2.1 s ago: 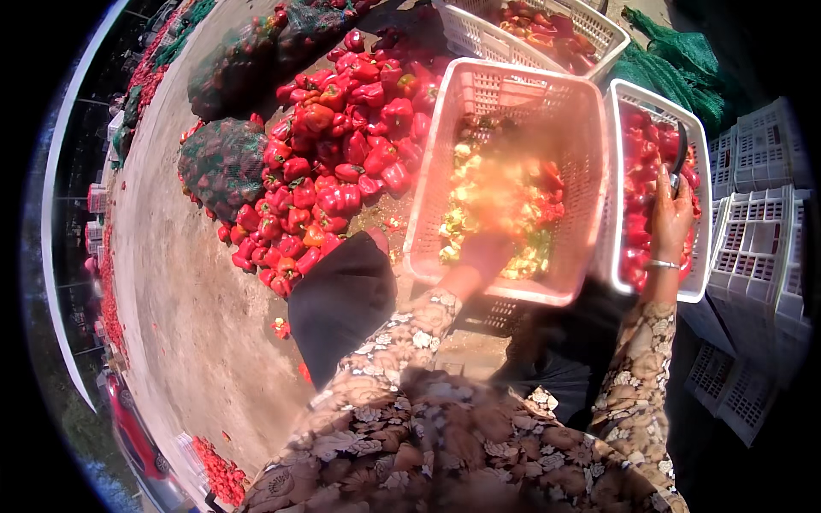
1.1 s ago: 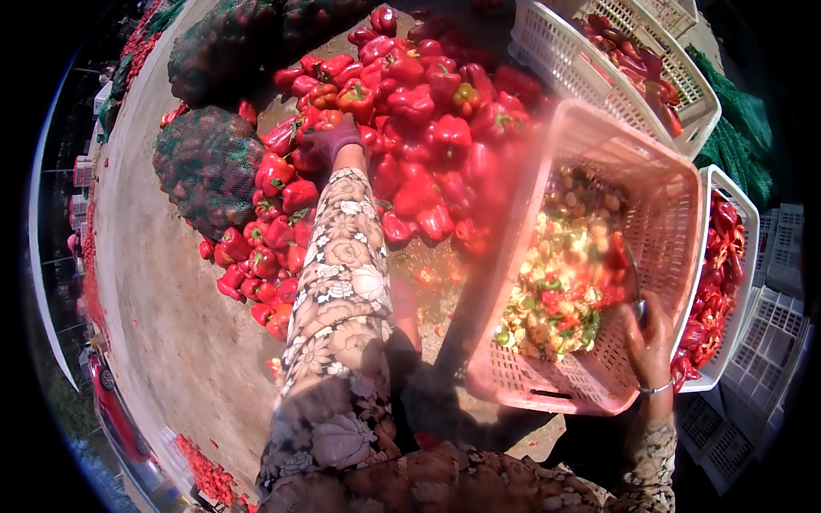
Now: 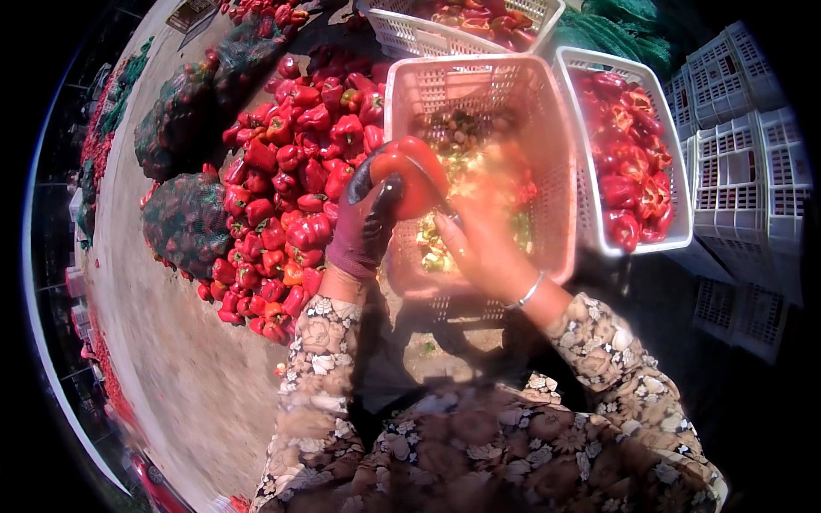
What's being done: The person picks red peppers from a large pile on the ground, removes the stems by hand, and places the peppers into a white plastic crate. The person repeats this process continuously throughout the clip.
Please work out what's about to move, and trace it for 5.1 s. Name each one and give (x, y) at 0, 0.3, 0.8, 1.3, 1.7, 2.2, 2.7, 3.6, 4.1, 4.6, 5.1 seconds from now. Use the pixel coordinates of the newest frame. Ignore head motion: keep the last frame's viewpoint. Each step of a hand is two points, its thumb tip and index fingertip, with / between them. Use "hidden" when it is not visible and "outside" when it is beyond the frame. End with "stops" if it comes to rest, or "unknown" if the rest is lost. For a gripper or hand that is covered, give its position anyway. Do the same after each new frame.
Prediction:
curved knife: (434, 190) (436, 196) (472, 143) (470, 147) (485, 132) (476, 145) (489, 135) (509, 129) (532, 121) (519, 152) (504, 148)
red bell pepper: (408, 177) (412, 154) (408, 171) (448, 194) (451, 182) (435, 170) (460, 187) (473, 186) (495, 173) (480, 189) (491, 196)
left hand: (393, 179)/(395, 151) (412, 159)/(418, 144) (408, 170)/(399, 151) (435, 190)/(437, 171) (429, 190)/(423, 152) (441, 161)/(427, 143) (461, 184)/(442, 158) (455, 187)/(451, 169) (432, 170)/(434, 165) (464, 188)/(467, 182) (486, 207)/(474, 153)
right hand: (441, 227)/(446, 213) (445, 219)/(455, 204) (447, 196)/(463, 169) (465, 198)/(462, 174) (474, 198)/(479, 144) (455, 200)/(469, 171) (473, 191)/(483, 158) (497, 183)/(510, 153) (516, 169)/(524, 149) (509, 183)/(526, 159) (514, 190)/(522, 160)

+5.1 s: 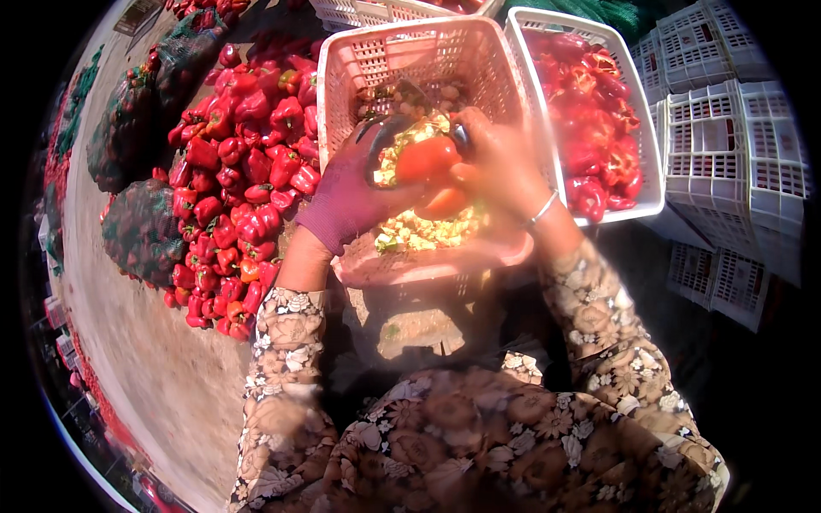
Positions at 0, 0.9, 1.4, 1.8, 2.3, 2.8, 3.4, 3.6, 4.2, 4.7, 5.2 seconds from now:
curved knife: (443, 118) (483, 115) (455, 134) (597, 67) (549, 74) (506, 83) (364, 111) (354, 77) (410, 96) (351, 101) (330, 159)
red bell pepper: (430, 174) (287, 132) (438, 190) (568, 94) hidden hidden hidden hidden hidden hidden hidden
long red bell pepper: hidden hidden hidden hidden hidden (198, 141) (238, 116) (314, 125) (377, 149) (326, 152) (301, 130)
left hand: (424, 187)/(407, 127) (273, 124)/(286, 120) (414, 148)/(437, 146) (568, 72)/(573, 59) (206, 150)/(201, 156) (211, 146)/(188, 146) (230, 137)/(215, 129) (305, 170)/(257, 133) (390, 180)/(358, 134) (348, 178)/(306, 147) (306, 144)/(286, 135)
right hand: (458, 165)/(464, 130) (473, 157)/(490, 121) (448, 178)/(446, 153) (586, 92)/(583, 82) (578, 77)/(582, 78) (506, 108)/(511, 98) (354, 145)/(363, 143) (362, 138)/(350, 107) (403, 149)/(406, 120) (385, 149)/(385, 158) (346, 189)/(351, 189)

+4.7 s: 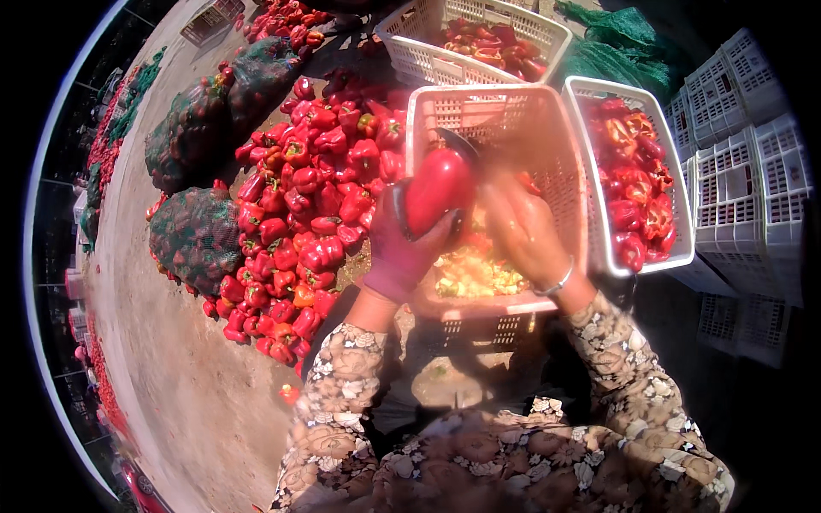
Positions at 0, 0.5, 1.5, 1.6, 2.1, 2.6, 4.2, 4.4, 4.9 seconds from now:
curved knife: (468, 151) (440, 196) (517, 152) (523, 154) (561, 141) (623, 128) (690, 146) (721, 186) (730, 176)
long red bell pepper: (436, 190) (413, 166) (468, 202) (466, 202) (473, 193) (541, 174) (639, 150) (687, 167) (683, 164)
left hand: (453, 215)/(418, 183) (423, 179)/(400, 168) (474, 213)/(461, 187) (465, 213)/(458, 191) (462, 204)/(447, 179) (474, 224)/(471, 200) (629, 181)/(628, 164) (636, 173)/(631, 169) (678, 171)/(670, 169)
right hand: (493, 195)/(489, 202) (453, 224)/(452, 225) (499, 196)/(503, 170) (507, 191)/(504, 166) (532, 176)/(547, 150) (593, 152)/(603, 137) (659, 169)/(685, 159) (702, 172)/(718, 182) (698, 181)/(720, 182)

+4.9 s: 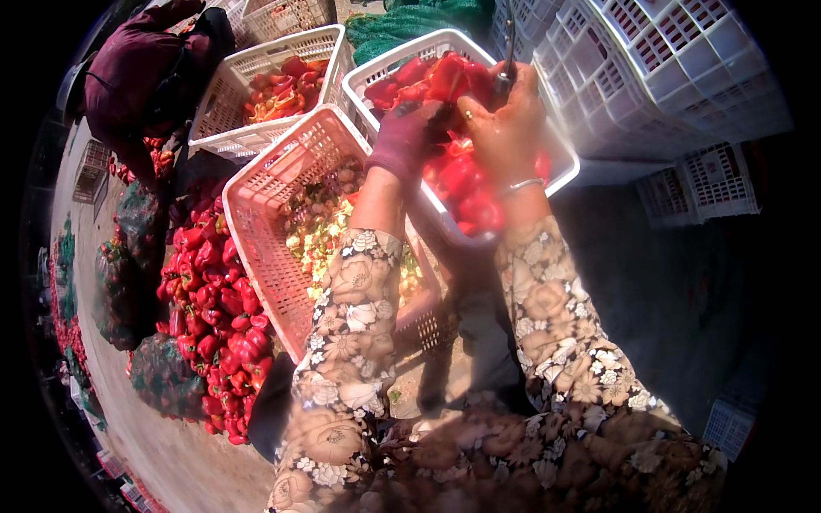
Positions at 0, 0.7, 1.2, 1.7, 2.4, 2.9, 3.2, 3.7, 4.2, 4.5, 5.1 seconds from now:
curved knife: (509, 54) (530, 46) (536, 60) (409, 82) (318, 246) (216, 333) (225, 351) (238, 327) (246, 332) (263, 333) (280, 314)
long red bell pepper: (458, 85) (469, 87) (438, 137) hidden hidden hidden hidden hidden hidden hidden hidden
round red bell pepper: hidden hidden hidden hidden (236, 356) (216, 331) (230, 342) (231, 336) (231, 340) (236, 336) (238, 329)
left hand: (442, 103)/(441, 103) (429, 144)/(412, 131) (334, 235)/(329, 225) (295, 292)/(288, 284) (256, 361)/(234, 351) (206, 340)/(209, 320) (223, 357)/(216, 342) (220, 345)/(225, 323) (219, 352)/(222, 326) (230, 351)/(223, 320) (237, 349)/(213, 319)
right hand: (468, 96)/(498, 73) (481, 86)/(515, 71) (504, 72)/(516, 73) (394, 104)/(404, 98) (323, 257)/(317, 241) (247, 360)/(235, 342) (261, 369)/(244, 358) (273, 350)/(254, 337) (276, 347)/(258, 335) (291, 343)/(269, 332) (296, 324)/(285, 313)

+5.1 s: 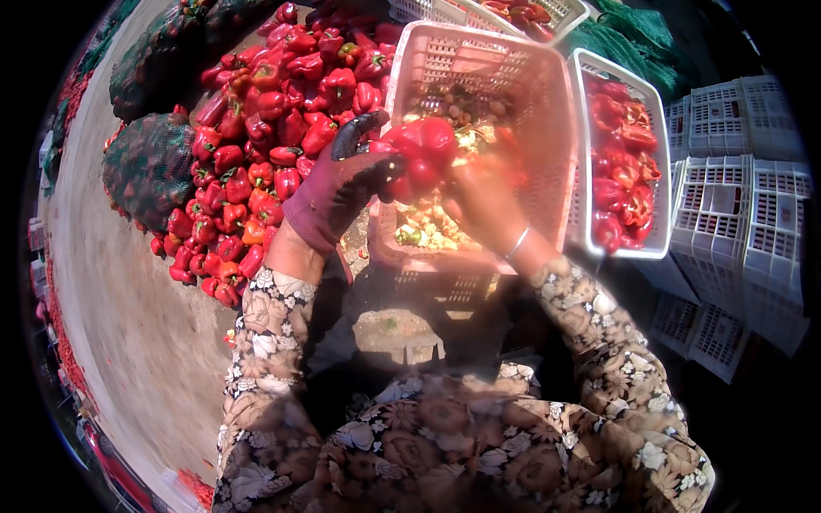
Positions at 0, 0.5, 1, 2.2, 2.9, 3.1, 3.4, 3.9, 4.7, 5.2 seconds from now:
curved knife: (439, 177) (497, 113) (468, 138) (521, 124) (537, 107) (536, 99) (531, 93) (466, 109) (553, 86) (572, 95)
round red bell pepper: (416, 155) (414, 137) (453, 182) (476, 195) (480, 184) (477, 176) (462, 172) (436, 165) (467, 147) (495, 153)
left hand: (393, 174)/(386, 120) (408, 147)/(379, 103) (460, 206)/(450, 147) (459, 173)/(458, 161) (456, 157)/(453, 143) (449, 153)/(446, 141) (430, 146)/(425, 130) (442, 164)/(433, 144) (438, 153)/(428, 109) (465, 173)/(457, 137)
right hand: (445, 199)/(451, 181) (465, 173)/(491, 143) (459, 195)/(459, 158) (489, 188)/(497, 151) (497, 165)/(502, 151) (495, 156)/(500, 145) (488, 143)/(494, 134) (457, 164)/(449, 137) (513, 134)/(513, 116) (552, 151)/(536, 126)

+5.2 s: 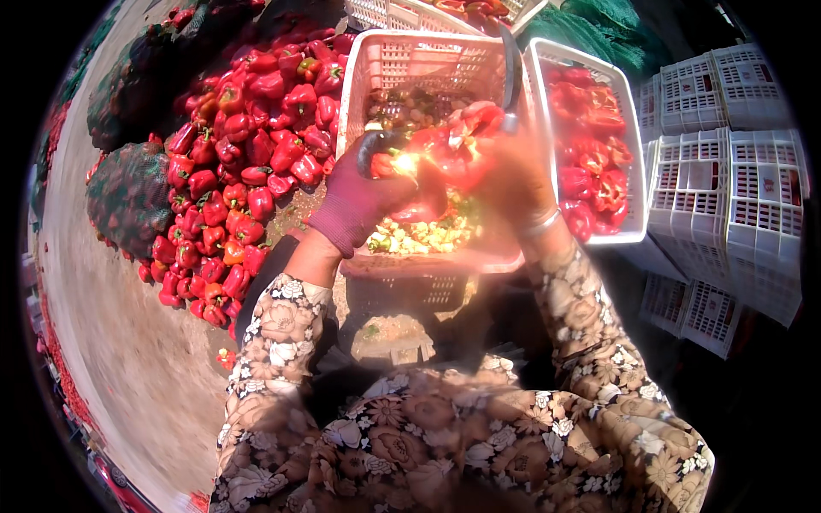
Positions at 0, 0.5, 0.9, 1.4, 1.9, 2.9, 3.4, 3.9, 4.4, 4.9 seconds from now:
curved knife: (512, 87) (538, 104) (569, 116) (549, 115) (503, 138) (485, 131) (513, 116) (513, 115) (587, 112) (667, 157)
round red bell pepper: (439, 156) (457, 162) (463, 166) (468, 148) (450, 151) (447, 138) (477, 138) (475, 147) (547, 135) (636, 162)
left hand: (412, 180)/(403, 145) (421, 158)/(409, 129) (398, 132)/(392, 113) (414, 130)/(399, 112) (421, 136)/(396, 113) (437, 163)/(411, 128) (441, 172)/(422, 141) (425, 179)/(418, 157) (408, 197)/(402, 155) (410, 201)/(408, 168)
right hand: (495, 148)/(478, 125) (508, 173)/(505, 137) (540, 174)/(537, 145) (527, 150)/(524, 129) (484, 155)/(478, 152) (453, 172)/(464, 139) (486, 164)/(497, 120) (503, 169)/(516, 122) (561, 149)/(578, 112) (638, 175)/(645, 164)

